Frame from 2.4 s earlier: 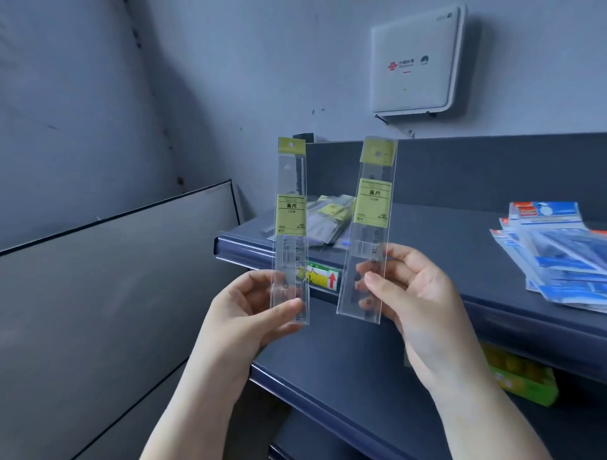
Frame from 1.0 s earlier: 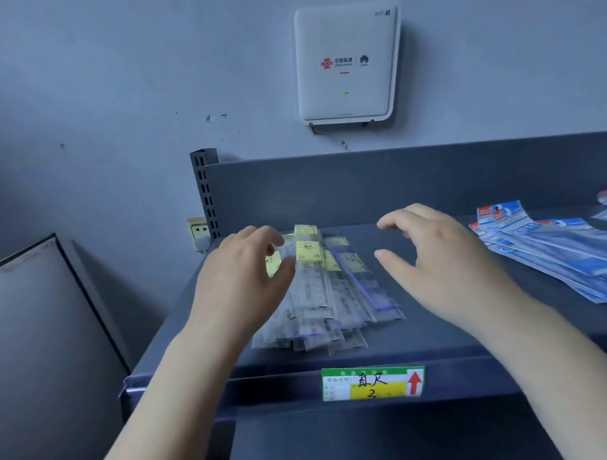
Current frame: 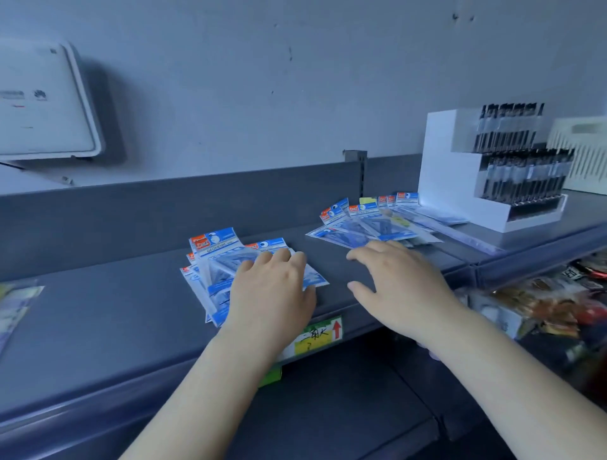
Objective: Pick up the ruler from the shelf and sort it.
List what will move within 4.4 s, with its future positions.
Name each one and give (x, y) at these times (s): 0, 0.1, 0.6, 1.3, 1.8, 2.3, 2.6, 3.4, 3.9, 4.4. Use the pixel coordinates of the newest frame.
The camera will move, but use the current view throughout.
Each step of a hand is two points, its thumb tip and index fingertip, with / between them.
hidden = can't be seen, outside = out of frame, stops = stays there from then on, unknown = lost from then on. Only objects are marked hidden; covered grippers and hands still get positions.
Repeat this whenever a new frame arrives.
purple-tinted ruler in clear sleeve: hidden hidden hidden (359, 241) (349, 226) (346, 220) (345, 218) (247, 220) (86, 254) outside
blue and white set square pack: (381, 224) (381, 224) (381, 224) (380, 224) (374, 234) (363, 241) (359, 239) (305, 197) (234, 265) (240, 259)
left hand: (311, 275)/(300, 260) (334, 268)/(321, 256) (385, 227)/(375, 211) (369, 247)/(352, 239) (340, 237)/(347, 231) (347, 239)/(350, 232) (349, 241)/(351, 232) (252, 233)/(251, 221) (97, 276)/(92, 266) outside
right hand: (343, 270)/(338, 245) (363, 263)/(357, 239) (400, 230)/(398, 217) (377, 235)/(384, 221) (386, 237)/(383, 219) (385, 233)/(381, 231) (382, 230)/(378, 230) (313, 200)/(308, 201) (190, 251)/(197, 235) outside

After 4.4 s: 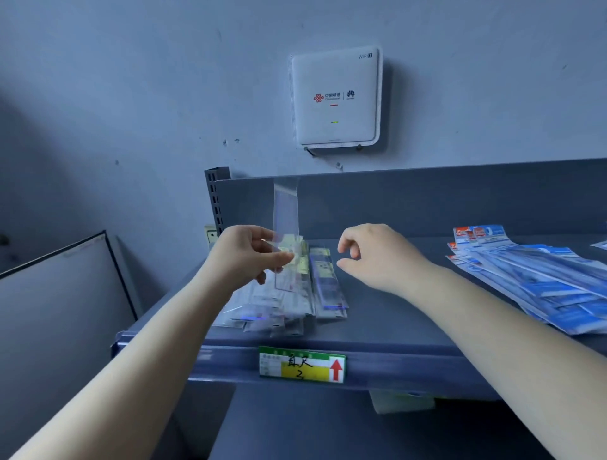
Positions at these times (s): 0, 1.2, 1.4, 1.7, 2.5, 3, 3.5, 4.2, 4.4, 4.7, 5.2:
blue and white set square pack: outside outside outside outside outside outside (580, 216) (537, 249) (525, 259) stops
clear ruler in yellow-label sleeve: hidden outside outside outside outside outside outside (520, 247) (424, 230) (325, 217) (291, 274)
left hand: (294, 252)/(280, 238) outside outside outside outside outside outside (432, 252)/(414, 234) (346, 244)/(335, 227) (243, 244)/(237, 230) (253, 243)/(250, 233)
right hand: (337, 253)/(337, 249) outside outside outside outside outside outside (527, 270)/(517, 232) (420, 253)/(417, 216) (314, 236)/(321, 202) (313, 246)/(317, 227)

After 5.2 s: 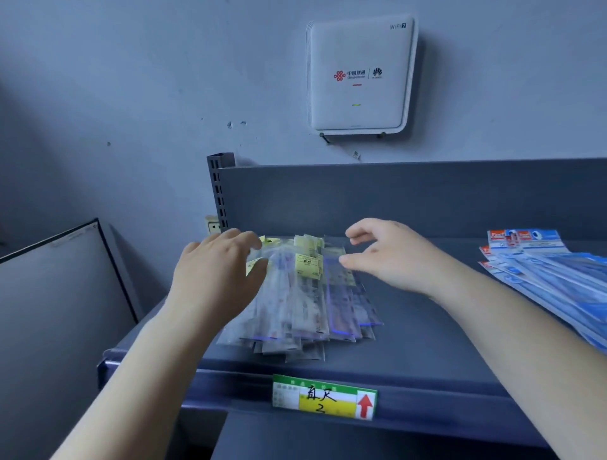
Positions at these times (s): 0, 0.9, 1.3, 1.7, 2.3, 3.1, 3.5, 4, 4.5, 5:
narrow clear ruler in yellow-label sleeve: hidden hidden hidden hidden outside outside (568, 329) (341, 359) (279, 270) (304, 275)
long purple-tinted ruler in clear sleeve: outside outside outside outside outside outside outside (494, 357) (363, 258) (347, 244)
left hand: (266, 246)/(262, 233) outside outside outside outside outside outside outside/(373, 459) (294, 315)/(280, 284) (281, 249)/(271, 241)
right hand: (336, 252)/(339, 228) outside outside outside outside outside outside (500, 414)/(491, 336) (355, 282)/(353, 234) (333, 248)/(339, 204)

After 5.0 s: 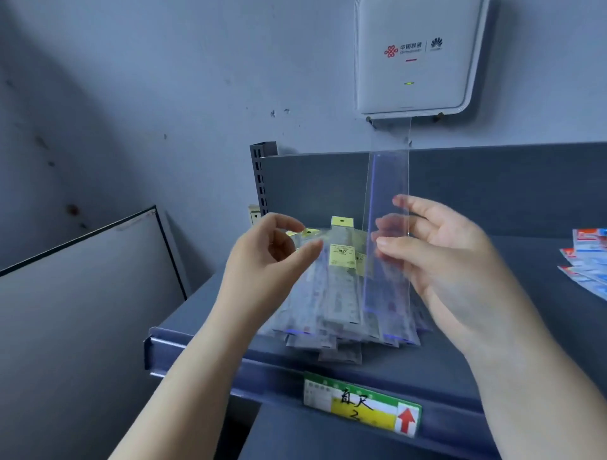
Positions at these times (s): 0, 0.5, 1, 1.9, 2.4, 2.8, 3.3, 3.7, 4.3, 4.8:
long purple-tinted ruler in clear sleeve: (389, 237) (382, 288) hidden hidden hidden hidden hidden hidden hidden hidden
left hand: (315, 239)/(306, 231) (286, 238)/(287, 230) (426, 242)/(418, 224) outside outside outside outside outside outside outside
right hand: (373, 241)/(383, 192) (370, 228)/(372, 207) (512, 250)/(518, 236) unknown

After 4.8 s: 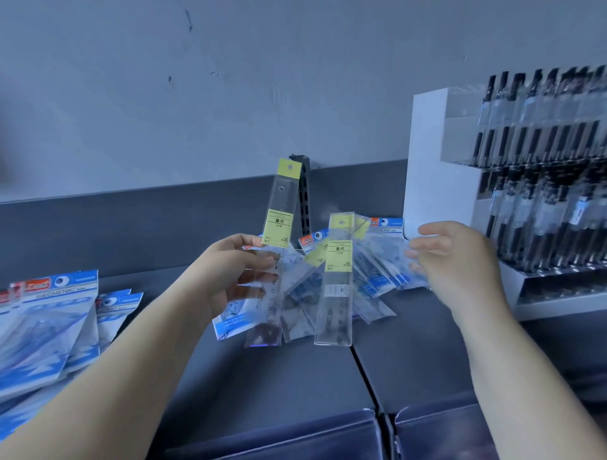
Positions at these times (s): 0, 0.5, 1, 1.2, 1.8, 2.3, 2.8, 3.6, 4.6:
narrow clear ruler in yellow-label sleeve: (274, 247) (174, 250) (240, 227) (264, 213) (251, 174) outside hidden outside hidden
clear ruler in yellow-label sleeve: (313, 261) (278, 220) (279, 219) (291, 223) (268, 189) outside outside outside hidden
clear ruler in plain sleeve: (387, 248) (328, 209) (320, 211) (329, 221) (318, 203) outside hidden outside hidden
wide clear ruler in yellow-label sleeve: (337, 278) (291, 327) (279, 341) stops
left hand: (272, 266)/(268, 248) (176, 283)/(165, 264) (236, 256)/(240, 243) (257, 234)/(259, 227) (249, 187)/(246, 186) outside unknown
right hand: (420, 255)/(412, 234) (342, 230)/(357, 203) (328, 253)/(341, 223) (339, 260)/(349, 225) (323, 248)/(337, 208) outside unknown

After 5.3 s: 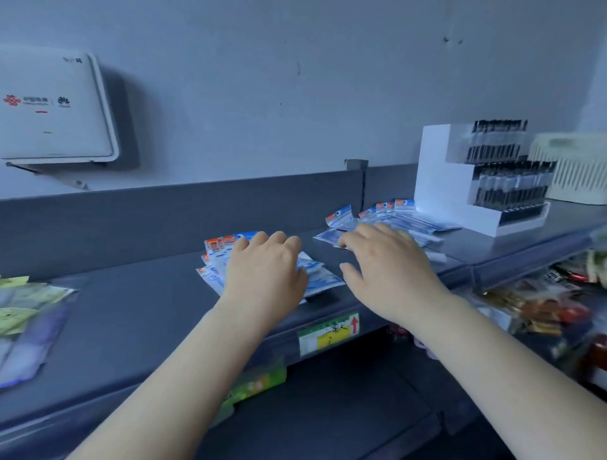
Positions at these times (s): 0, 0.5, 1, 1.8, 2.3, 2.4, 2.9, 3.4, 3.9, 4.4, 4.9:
blue and white set square pack: hidden hidden (410, 219) (410, 219) (399, 228) (395, 227) (379, 210) (335, 196) (258, 239) (274, 256) (274, 256)
blue and white set square pack: hidden hidden hidden hidden (427, 220) (427, 219) (423, 209) (403, 185) (332, 185) hidden hidden
left hand: (299, 262)/(289, 253) (392, 232)/(383, 220) (404, 252)/(392, 252) (420, 223)/(400, 217) (400, 231)/(385, 214) (392, 227)/(387, 217) (376, 212)/(374, 204) (341, 213)/(341, 191) (264, 240)/(244, 215) (281, 224)/(275, 207) (387, 217)/(379, 207)
right hand: (338, 252)/(334, 237) (433, 238)/(424, 226) (436, 227)/(430, 222) (428, 228)/(414, 225) (424, 224)/(416, 218) (422, 225)/(417, 217) (431, 214)/(428, 200) (403, 203)/(398, 198) (331, 207)/(324, 191) (335, 219)/(329, 200) (419, 215)/(414, 206)

